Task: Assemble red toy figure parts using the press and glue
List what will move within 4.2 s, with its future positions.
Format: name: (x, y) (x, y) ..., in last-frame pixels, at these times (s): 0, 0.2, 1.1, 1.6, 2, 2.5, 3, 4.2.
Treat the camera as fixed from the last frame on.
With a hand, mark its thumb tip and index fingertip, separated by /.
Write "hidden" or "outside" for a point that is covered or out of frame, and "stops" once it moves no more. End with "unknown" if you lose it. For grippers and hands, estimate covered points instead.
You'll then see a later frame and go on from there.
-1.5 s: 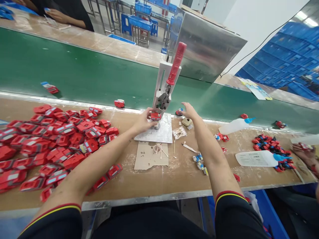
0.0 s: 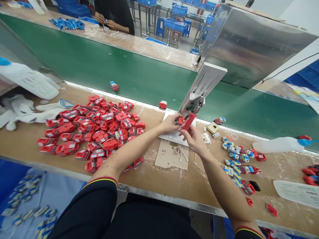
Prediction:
red toy body part: hidden hidden (155, 124) (171, 145) (171, 152) (171, 152) (169, 149) (170, 150)
thin glue applicator stick: hidden hidden (181, 151) (194, 147) (181, 150) (180, 149) (183, 149) (180, 151)
left hand: (183, 127)/(184, 121) (182, 127)/(184, 118) (157, 133)/(158, 116) (173, 150)/(171, 135) (176, 156)/(176, 149) (175, 156)/(176, 149) (173, 151)/(173, 146) (173, 152)/(175, 148)
right hand: (179, 129)/(180, 129) (183, 130)/(183, 126) (181, 150)/(178, 152) (197, 146)/(198, 149) (185, 149)/(188, 152) (183, 149)/(186, 151) (186, 148)/(186, 151) (182, 151)/(184, 153)

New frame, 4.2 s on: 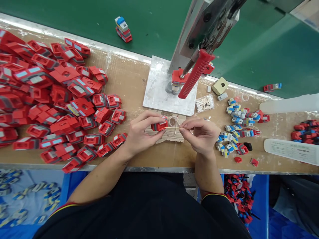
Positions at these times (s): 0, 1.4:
thin glue applicator stick: (174, 127) (183, 126)
left hand: (164, 127)/(167, 123) (165, 129)/(159, 115)
right hand: (177, 127)/(180, 132) (215, 138)/(211, 123)

